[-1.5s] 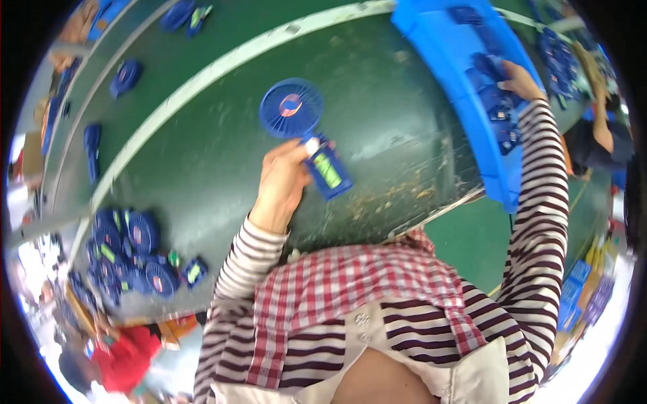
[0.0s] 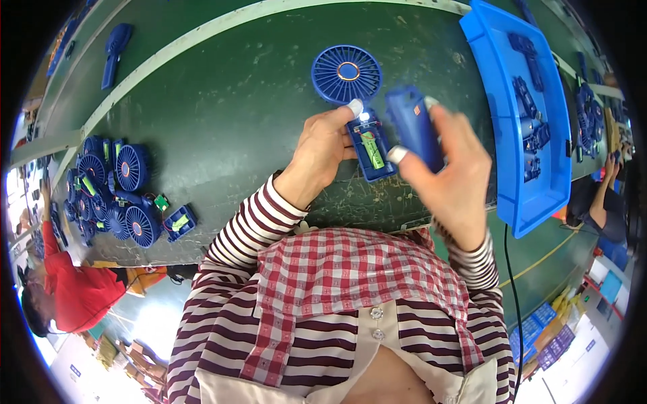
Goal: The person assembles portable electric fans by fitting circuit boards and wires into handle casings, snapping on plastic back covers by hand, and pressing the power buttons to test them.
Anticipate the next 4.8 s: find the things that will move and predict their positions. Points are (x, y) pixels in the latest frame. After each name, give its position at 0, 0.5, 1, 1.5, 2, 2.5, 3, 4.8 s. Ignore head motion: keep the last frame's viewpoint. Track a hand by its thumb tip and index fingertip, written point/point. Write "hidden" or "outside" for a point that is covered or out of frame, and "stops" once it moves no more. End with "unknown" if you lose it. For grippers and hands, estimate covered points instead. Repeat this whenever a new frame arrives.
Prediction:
blue handheld fan: (358, 106) (358, 102) (357, 102) (358, 101) (359, 102) (351, 92) (347, 91) (368, 70)
blue plastic back cover: (414, 126) (361, 135) (362, 134) (361, 133) (375, 128) (411, 125) (417, 123) (412, 112)
left hand: (356, 104)/(368, 114) (343, 91)/(367, 109) (345, 90)/(368, 107) (347, 91)/(367, 109) (354, 94)/(369, 111) (363, 103)/(371, 106) (351, 95)/(360, 100) (370, 93)/(376, 83)
right hand: (412, 148)/(437, 104) (371, 163)/(389, 121) (367, 157)/(388, 118) (367, 159)/(387, 123) (366, 160)/(386, 126) (369, 157)/(393, 131) (362, 170)/(390, 128) (369, 121)/(355, 120)

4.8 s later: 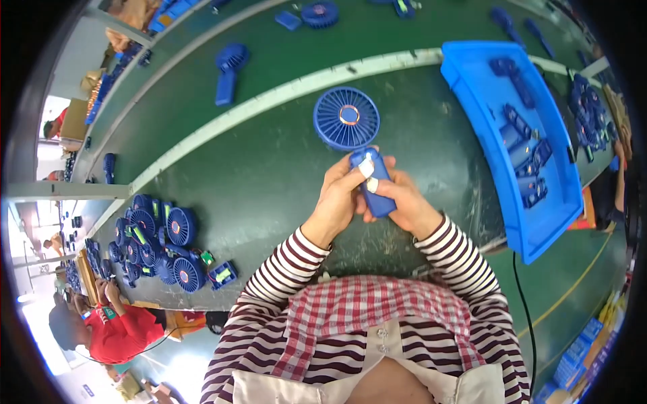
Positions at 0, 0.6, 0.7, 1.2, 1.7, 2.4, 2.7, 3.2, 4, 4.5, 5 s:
blue handheld fan: (358, 146) (195, 67) (214, 49) (248, 44) (248, 44) (248, 44) (248, 44) (248, 44) (248, 44) hidden hidden
blue plastic back cover: (374, 183) (302, 100) (293, 90) (256, 55) (256, 55) (256, 55) (256, 55) (256, 55) (256, 55) hidden hidden
blue handheld fan with open handle and wired circuit board: (311, 15) (311, 15) (311, 15) outside (360, 72) (438, 116) (439, 109) (419, 131) (396, 137) (396, 154) (379, 168)
left hand: (366, 162)/(373, 152) (215, 79)/(197, 79) (236, 56)/(215, 51) (365, 21)/outside (361, 87)/(357, 80) (377, 155)/(385, 122) (396, 149)/(390, 126) (376, 159)/(387, 157) (388, 192)/(385, 165) (359, 168)/(374, 176) (385, 193)/(385, 180)
right hand: (370, 186)/(361, 185) (355, 173)/(358, 159) (355, 175)/(359, 162) (356, 183)/(357, 170) (354, 119)/(374, 71) (417, 121)/(403, 101) (461, 102)/(435, 91) (452, 110)/(417, 101) (438, 112)/(401, 104) (440, 139)/(407, 129) (400, 152)/(387, 145)

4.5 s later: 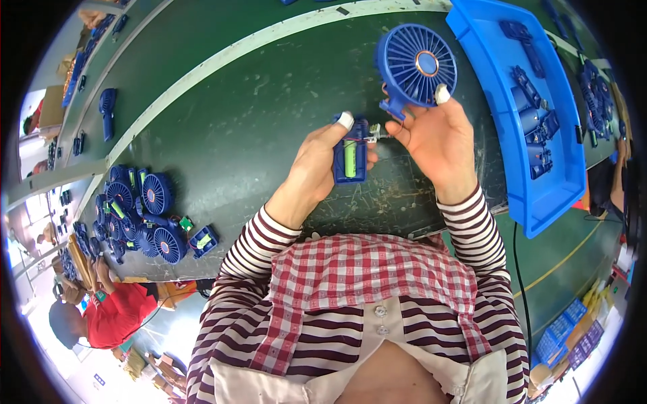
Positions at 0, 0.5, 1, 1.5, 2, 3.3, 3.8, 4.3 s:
blue handheld fan with open handle and wired circuit board: (392, 103) (373, 118) (353, 106) (366, 128) (369, 142) (365, 119) stops
left hand: (347, 118)/(365, 128) (378, 147)/(378, 133) (355, 105)/(358, 114) (360, 120)/(369, 132) (373, 129)/(380, 144) (355, 114)/(367, 123) (356, 112)/(372, 118) (357, 113)/(372, 121)
right hand: (445, 89)/(405, 76) (396, 102)/(380, 94) (390, 111)/(388, 91) (375, 138)/(373, 125) (371, 145)/(362, 130) (385, 139)/(385, 132) (394, 126)/(390, 120) (394, 127)/(390, 122)

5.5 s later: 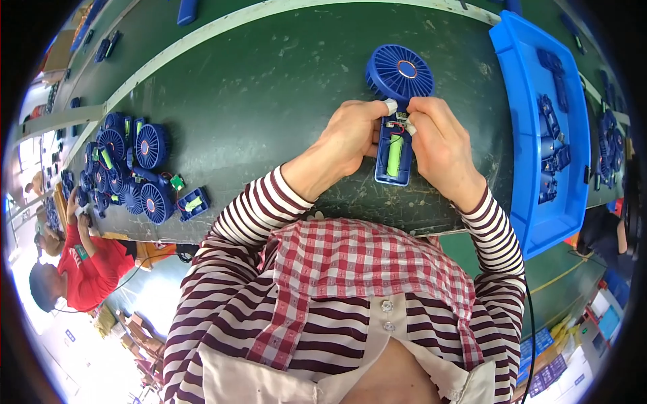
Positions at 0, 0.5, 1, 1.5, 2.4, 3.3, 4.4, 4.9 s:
left hand: (389, 103)/(401, 115) (389, 108)/(400, 120) (390, 108)/(399, 118) (392, 109)/(399, 121) (401, 127)/(403, 130) (398, 146)/(403, 133) (398, 137)/(400, 131) (396, 124)/(400, 125)
right hand: (423, 129)/(415, 118) (423, 133)/(414, 121) (422, 131)/(415, 121) (422, 133)/(413, 122) (416, 140)/(408, 127) (417, 139)/(412, 129) (413, 134)/(413, 129) (414, 131)/(413, 127)

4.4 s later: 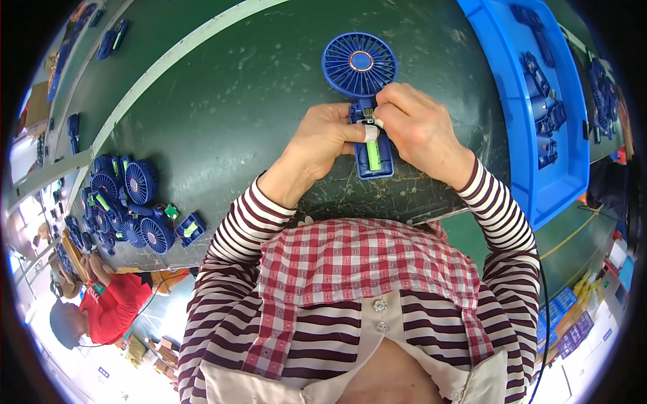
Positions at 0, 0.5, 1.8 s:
blue handheld fan with open handle and wired circuit board: (366, 103) (366, 102) (326, 79)
left hand: (374, 127)/(376, 120) (369, 114)/(375, 114) (335, 103)/(333, 93)
right hand: (389, 121)/(388, 116) (390, 117)/(388, 114) (368, 112)/(359, 94)

